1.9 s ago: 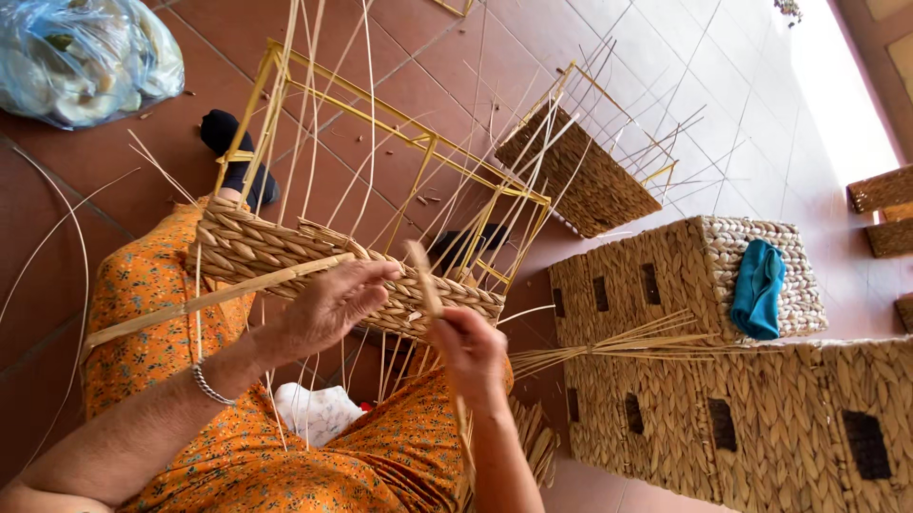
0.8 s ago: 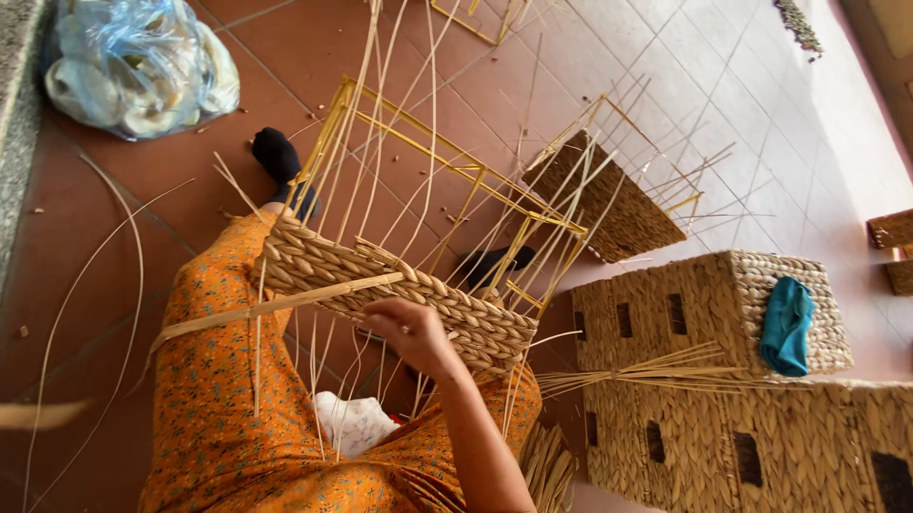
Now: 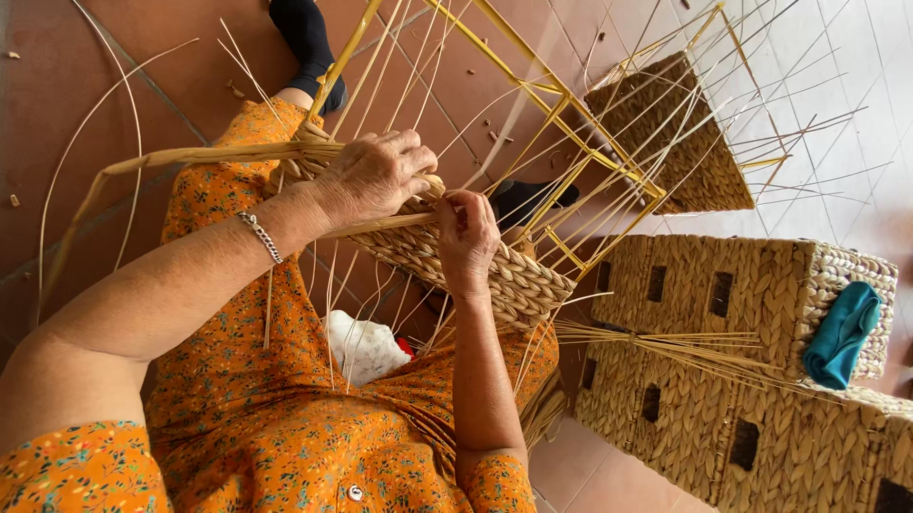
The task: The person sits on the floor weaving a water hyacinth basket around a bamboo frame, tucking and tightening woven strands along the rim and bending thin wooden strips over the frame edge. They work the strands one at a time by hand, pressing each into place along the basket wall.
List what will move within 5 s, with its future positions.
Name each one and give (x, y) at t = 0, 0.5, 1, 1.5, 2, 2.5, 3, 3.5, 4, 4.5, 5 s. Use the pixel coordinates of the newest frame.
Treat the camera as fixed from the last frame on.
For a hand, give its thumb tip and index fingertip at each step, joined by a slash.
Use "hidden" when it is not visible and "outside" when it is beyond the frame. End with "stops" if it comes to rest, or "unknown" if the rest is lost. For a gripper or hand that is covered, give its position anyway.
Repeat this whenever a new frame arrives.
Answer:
long water hyacinth strand: (193, 154) (182, 128) (193, 134) (179, 129) (186, 186) (152, 258) (270, 246) (268, 252) (248, 261) (139, 102) (239, 5)
shorter water hyacinth strand: (364, 227) (188, 250) (192, 247) (242, 60) (463, 53) (307, 77) (232, 87) (215, 93) (291, 129) (326, 148) (232, 144)
left hand: (422, 183)/(419, 174) (429, 194)/(429, 186) (398, 210)/(403, 190) (371, 140)/(365, 133) (432, 150)/(430, 145) (419, 203)/(409, 197) (330, 133)/(322, 132) (320, 153)/(307, 145) (307, 151)/(281, 126) (307, 162)/(293, 154) (389, 154)/(386, 153)
right hand: (443, 199)/(448, 195) (442, 216)/(447, 213) (440, 188)/(449, 174) (423, 201)/(426, 185) (432, 192)/(433, 184) (420, 189)/(423, 183) (412, 177)/(417, 180) (422, 168)/(431, 181) (416, 168)/(458, 147) (403, 205)/(403, 175) (413, 183)/(423, 177)

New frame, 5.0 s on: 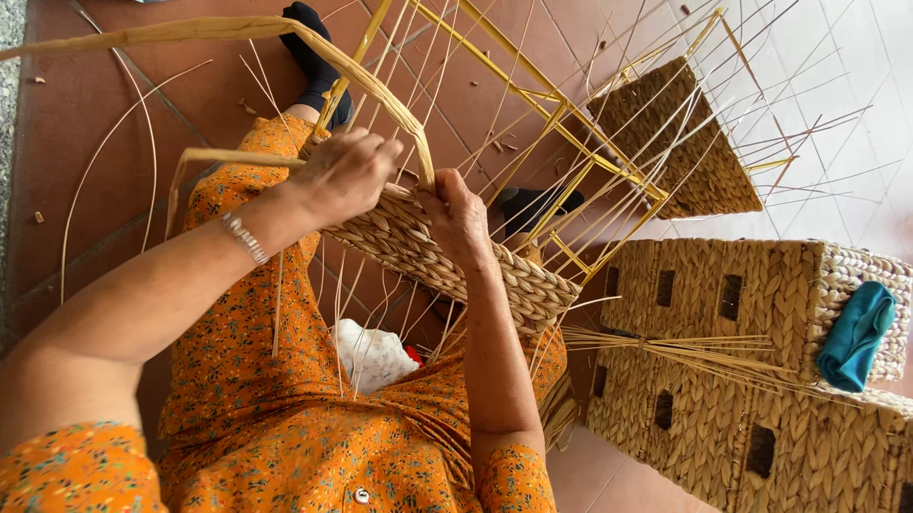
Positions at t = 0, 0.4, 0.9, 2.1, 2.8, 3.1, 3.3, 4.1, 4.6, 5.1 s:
partly woven basket with yellow frame: (459, 214) (461, 212) (460, 213) (439, 211) (455, 217) (460, 208) stops
long water hyacinth strand: (250, 26) (297, 31) hidden (262, 126) (242, 160) (415, 225) (371, 209) (112, 63) (193, 57) (180, 52)
shorter water hyacinth strand: (242, 157) (245, 192) (238, 43) (284, 193) (186, 92) (190, 93) (185, 108) (186, 90) (114, 124) (253, 13)
left hand: (394, 163)/(392, 163) (394, 139)/(396, 159) (413, 185)/(423, 146) (276, 198)/(265, 183) (384, 153)/(375, 145) (420, 132)/(403, 136) (385, 132)/(386, 159) (335, 144)/(328, 136) (278, 141)/(268, 129) (360, 152)/(365, 140)
right hand: (419, 191)/(429, 185) (420, 189)/(424, 179) (399, 192)/(409, 189) (376, 174)/(383, 159) (403, 178)/(408, 169) (414, 178)/(409, 170) (406, 175)/(403, 165) (393, 162)/(412, 145) (388, 163)/(382, 150) (394, 166)/(396, 158)

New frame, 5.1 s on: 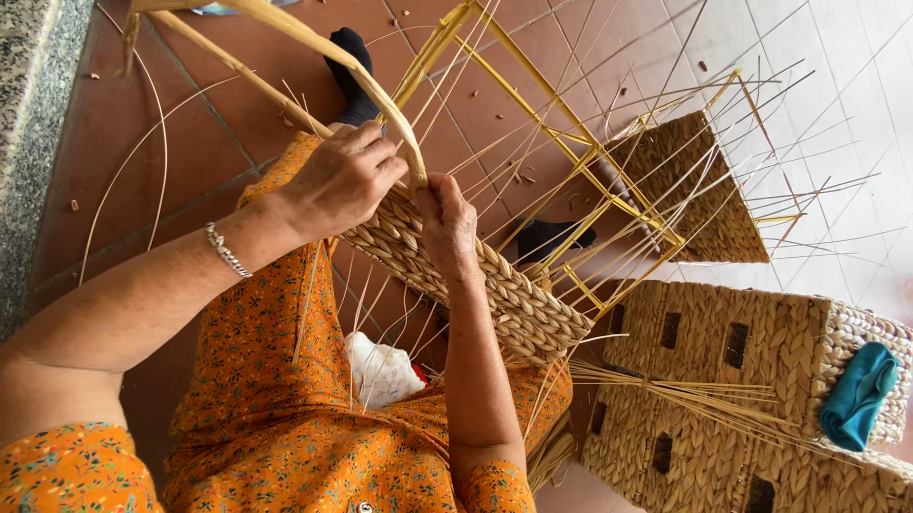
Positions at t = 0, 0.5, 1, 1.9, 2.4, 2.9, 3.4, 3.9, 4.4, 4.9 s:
long water hyacinth strand: (235, 66) (191, 63) (179, 82) (117, 75) (152, 94) (140, 33) (161, 48) (399, 44) (219, 43) (220, 54)
shorter water hyacinth strand: (307, 36) (291, 101) (243, 44) (195, 101) (200, 72) (304, 116) (297, 94) (236, 175) (215, 129) (197, 141)
left hand: (390, 172)/(397, 162) (423, 133)/(409, 134) (419, 192)/(406, 181) (336, 156)/(321, 155) (329, 125)/(315, 100) (309, 131)/(283, 109) (387, 142)/(390, 145) (367, 129)/(382, 151) (359, 141)/(353, 126) (305, 162)/(298, 145)
right hand: (419, 188)/(422, 181) (425, 188)/(423, 181) (413, 182)/(413, 178) (405, 177)/(410, 174) (408, 170)/(434, 157) (401, 175)/(405, 158) (410, 177)/(413, 165) (407, 166)/(408, 160) (400, 159)/(406, 151) (389, 150)/(384, 144)

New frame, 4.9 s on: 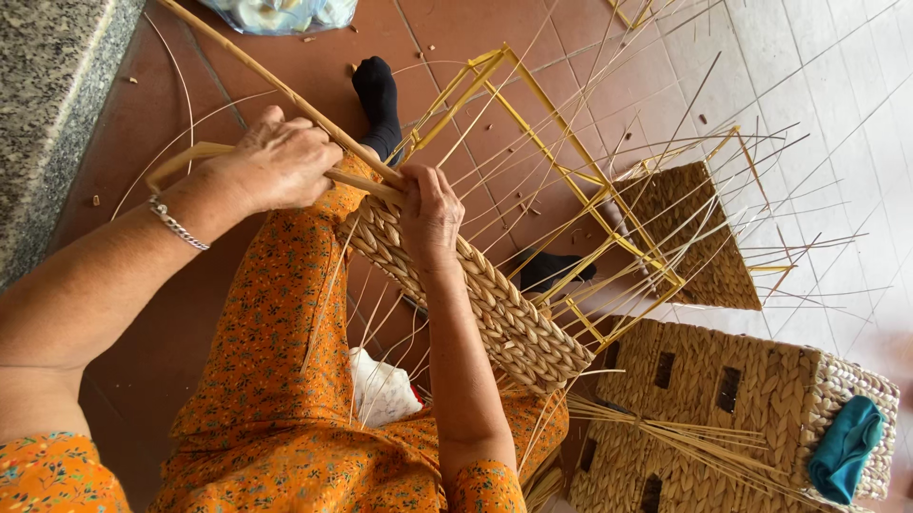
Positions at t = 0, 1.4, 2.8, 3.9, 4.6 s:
partly woven basket with yellow frame: (488, 256) (497, 251) (461, 255) stops
long water hyacinth strand: (257, 71) (526, 87) (302, 101) stops
shorter water hyacinth strand: (221, 150) (221, 220) (276, 169) stops
left hand: (325, 179)/(320, 162) (422, 148)/(410, 152) unknown
right hand: (409, 174)/(405, 168) (420, 184)/(428, 168) (563, 411)/(559, 401) (565, 395)/(570, 406) (679, 423)/(677, 427)

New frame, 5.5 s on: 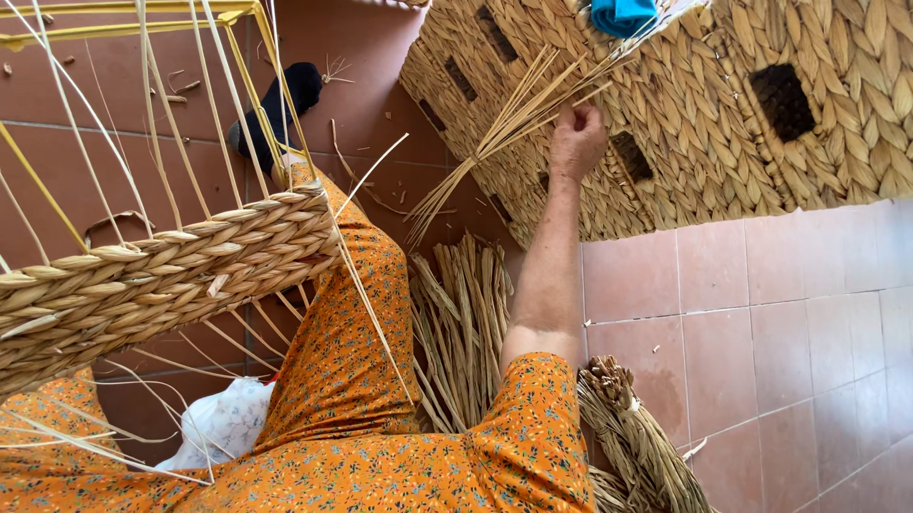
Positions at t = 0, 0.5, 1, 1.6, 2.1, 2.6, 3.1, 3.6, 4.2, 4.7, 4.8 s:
partly woven basket with yellow frame: (157, 228) (157, 228) (157, 228) (146, 200) (163, 164) (160, 169) (184, 153) (178, 152) (175, 155) (203, 149) (190, 150)
thin wooden strip: (578, 100) (686, 16) (188, 99) outside outside outside outside outside outside outside outside
right hand: (562, 103)/(564, 110) outside outside outside outside outside outside outside outside outside (3, 155)/outside

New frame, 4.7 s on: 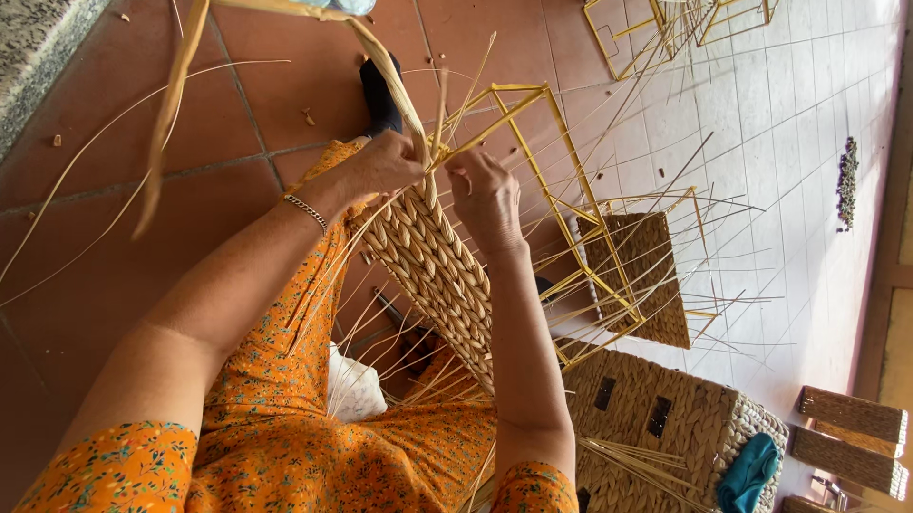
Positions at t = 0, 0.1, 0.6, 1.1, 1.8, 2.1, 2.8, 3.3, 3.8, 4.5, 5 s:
long water hyacinth strand: (442, 93) (443, 105) (448, 170) (441, 186) (430, 209) (443, 317) (424, 329) (436, 334) (410, 329) (420, 334) hidden
shorter water hyacinth strand: (335, 17) (337, 12) (344, 11) (359, 14) (344, 110) (346, 243) (363, 189) (591, 201) (552, 204) (468, 295) hidden
thin wooden strip: (439, 143) (442, 143) (444, 142) (439, 130) (447, 125) (446, 126) (441, 128) (441, 127) (430, 130) (427, 140) (420, 143)
left hand: (426, 173)/(427, 180) (439, 182)/(434, 183) (432, 161)/(434, 162) (428, 173)/(422, 155) (424, 184)/(435, 179) (432, 179)/(436, 167) (439, 186)/(431, 182) (444, 176)/(437, 168) (428, 186)/(432, 176) (443, 185)/(442, 193) (424, 182)/(439, 183)
right hand: (456, 166)/(453, 165) (458, 179)/(454, 167) (458, 173)/(463, 170) (427, 158)/(426, 148) (427, 246)/(433, 244) (453, 208)/(467, 183) (465, 213)/(464, 185) (455, 236)/(470, 233) (429, 226)/(449, 246) (459, 338)/(500, 298) (468, 237)/(487, 211)

